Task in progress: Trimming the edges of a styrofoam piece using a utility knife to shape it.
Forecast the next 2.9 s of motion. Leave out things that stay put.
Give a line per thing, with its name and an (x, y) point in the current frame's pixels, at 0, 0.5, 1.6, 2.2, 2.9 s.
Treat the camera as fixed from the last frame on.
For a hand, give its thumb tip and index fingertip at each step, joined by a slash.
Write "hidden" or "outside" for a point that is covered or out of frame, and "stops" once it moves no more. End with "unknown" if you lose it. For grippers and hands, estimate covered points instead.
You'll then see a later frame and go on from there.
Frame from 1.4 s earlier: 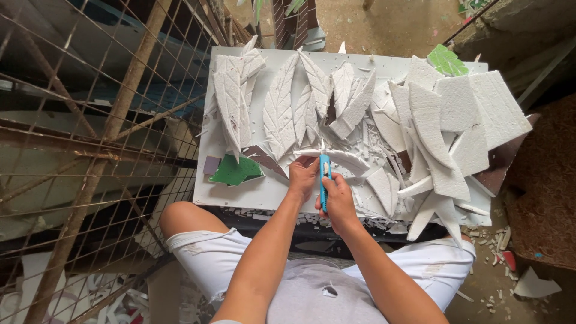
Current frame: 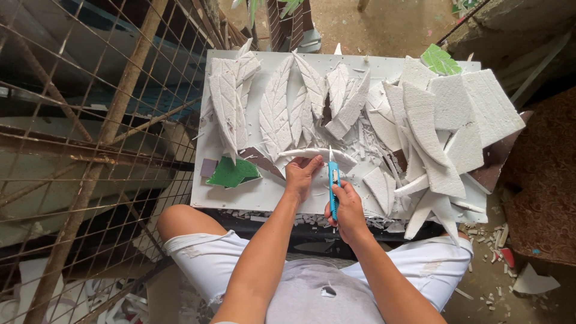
blue utility knife: (334, 187) (331, 185) (332, 185) (357, 175) (342, 187)
right hand: (335, 186)/(330, 184) (333, 185)/(327, 181) (334, 183)/(329, 180) (358, 173)/(357, 171) (343, 188)/(338, 186)

